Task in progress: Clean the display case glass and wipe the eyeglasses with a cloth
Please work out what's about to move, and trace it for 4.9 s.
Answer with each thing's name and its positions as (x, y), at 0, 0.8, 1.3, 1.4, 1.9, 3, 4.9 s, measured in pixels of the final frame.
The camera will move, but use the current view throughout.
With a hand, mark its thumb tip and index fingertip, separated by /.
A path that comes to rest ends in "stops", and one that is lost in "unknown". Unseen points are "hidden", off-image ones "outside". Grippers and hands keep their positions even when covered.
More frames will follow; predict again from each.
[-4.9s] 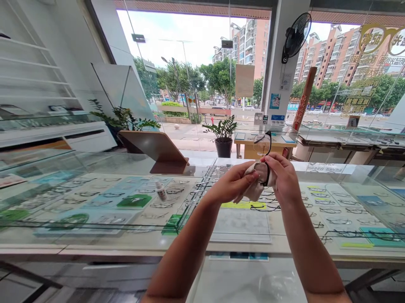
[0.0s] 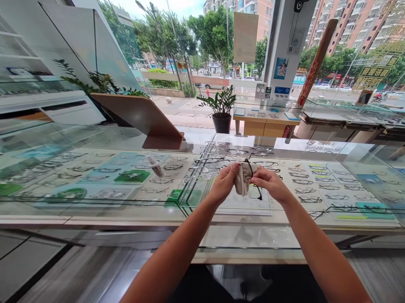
left hand: (238, 163)/(243, 173) (250, 176)/(247, 171) (248, 171)/(243, 175) (246, 168)/(241, 176) (244, 166)/(240, 173) (241, 164)/(239, 175) unknown
right hand: (250, 179)/(251, 183) (252, 177)/(254, 183) (251, 179)/(251, 185) (250, 180)/(250, 186) (248, 181)/(249, 187) (245, 184)/(246, 189) (258, 173)/(258, 178)

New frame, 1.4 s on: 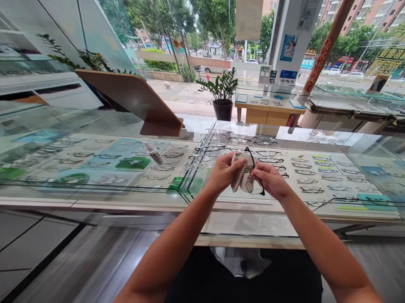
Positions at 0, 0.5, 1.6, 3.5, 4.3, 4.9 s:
black half-rim eyeglasses: (253, 170) (252, 172) (249, 174) (260, 165) (288, 144) (287, 92)
beige cleaning cloth: (242, 173) (241, 174) (241, 174) hidden (236, 143) (210, 109)
right hand: (253, 170)/(253, 176) (250, 171)/(251, 177) (248, 174)/(249, 179) (262, 163)/(261, 168) (287, 145)/(290, 155) (303, 133)/(337, 81)

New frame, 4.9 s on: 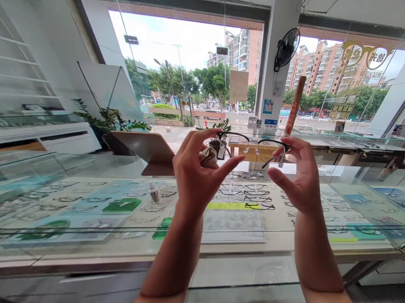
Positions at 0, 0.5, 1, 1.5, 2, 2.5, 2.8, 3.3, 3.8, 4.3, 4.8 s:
black half-rim eyeglasses: (253, 146) (250, 148) (248, 146) (247, 146) (243, 149) (246, 149) (248, 149) (248, 150) (247, 149) (250, 147) (252, 148)
left hand: (243, 154)/(224, 131) (238, 156)/(224, 139) (235, 153)/(225, 137) (235, 154)/(223, 138) (231, 157)/(217, 140) (231, 160)/(221, 140) (232, 159)/(222, 140) (235, 159)/(222, 141) (240, 160)/(224, 136) (237, 155)/(221, 136) (242, 157)/(229, 139)
right hand: (265, 169)/(280, 140) (262, 161)/(271, 144) (261, 154)/(270, 140) (262, 155)/(269, 141) (261, 157)/(266, 143) (264, 158)/(271, 141) (266, 158)/(273, 141) (266, 160)/(270, 142) (263, 160)/(268, 144) (266, 158)/(274, 142) (267, 161)/(277, 137)

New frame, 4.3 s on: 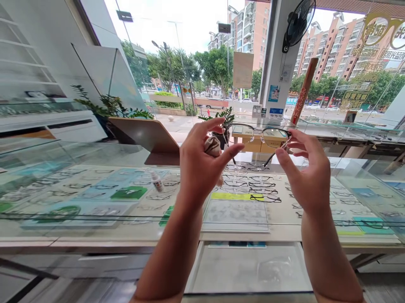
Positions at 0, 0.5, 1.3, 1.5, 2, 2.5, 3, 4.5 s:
black half-rim eyeglasses: (258, 136) (260, 137) (260, 132) (260, 132) (262, 138) (262, 138) (263, 139) (272, 162)
beige cleaning cloth: (213, 148) (219, 149) (216, 148) (217, 149) (218, 151) (218, 152) (221, 152) hidden
left hand: (243, 144)/(226, 122) (249, 147)/(234, 127) (249, 147)/(224, 119) (248, 146)/(225, 119) (249, 149)/(226, 120) (249, 150)/(227, 121) (252, 152)/(232, 123) unknown
right hand: (276, 148)/(285, 131) (278, 152)/(291, 124) (281, 147)/(291, 123) (296, 141)/(294, 125) (301, 137)/(293, 130) (297, 137)/(293, 133) (300, 137)/(292, 133) (260, 167)/(257, 147)

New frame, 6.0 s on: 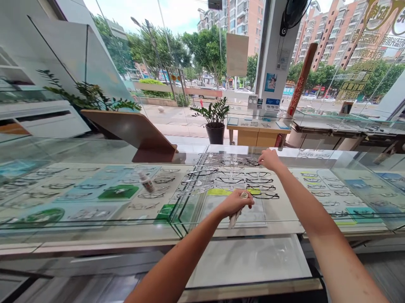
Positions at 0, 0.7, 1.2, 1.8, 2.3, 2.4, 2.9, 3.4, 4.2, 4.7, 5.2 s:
beige cleaning cloth: (236, 214) (236, 215) (236, 216) (237, 213) (235, 200) (232, 200) (232, 204) (234, 202) (232, 183) hidden hidden
dark thin-framed eyeglasses: hidden hidden (251, 160) (254, 152) (257, 177) (255, 178) (249, 181) (250, 180) (256, 177) (260, 176) (276, 170)
left hand: (254, 203)/(251, 204) (254, 204)/(251, 205) (254, 202)/(251, 206) (255, 201)/(253, 204) (247, 178)/(246, 183) (246, 177)/(245, 181) (249, 183)/(242, 187) (252, 182)/(242, 188) (238, 176)/(239, 171) (249, 184)/(248, 183) (241, 180)/(239, 179)
right hand: (259, 161)/(258, 164) (258, 168)/(258, 170) (253, 165)/(256, 163) (260, 151)/(258, 152) (260, 175)/(255, 175) (258, 180)/(253, 178) (253, 184)/(244, 182) (250, 179)/(251, 182) (260, 175)/(261, 179) (267, 174)/(263, 177) (279, 172)/(276, 174)

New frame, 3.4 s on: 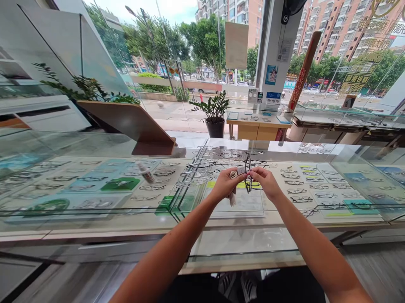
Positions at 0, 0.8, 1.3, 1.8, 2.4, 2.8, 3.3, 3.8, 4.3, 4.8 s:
beige cleaning cloth: (232, 193) (231, 175) hidden hidden hidden (170, 177) (231, 182) (226, 188) (221, 186) (217, 184)
dark thin-framed eyeglasses: (248, 173) (255, 169) (259, 168) (274, 162) (278, 163) (276, 164) (258, 170) (248, 179) (246, 182) (256, 175)
small white spray bottle: (146, 173) (146, 173) (146, 173) (146, 173) (146, 173) (153, 162) (226, 168) (225, 178) (230, 178) (234, 182)
left hand: (251, 174)/(241, 180) (236, 168)/(238, 164) (248, 177)/(247, 176) (239, 171)/(237, 171) (165, 166)/(140, 164) (173, 158)/(167, 158) (237, 169)/(233, 167) (226, 162)/(233, 181) (237, 171)/(231, 182) (245, 177)/(235, 185)
right hand: (249, 171)/(250, 174) (259, 167)/(260, 171) (265, 166)/(261, 169) (277, 164)/(275, 166) (277, 165)/(277, 167) (274, 165)/(273, 167) (256, 171)/(256, 172) (246, 181)/(246, 183) (243, 185)/(244, 187) (255, 174)/(254, 177)

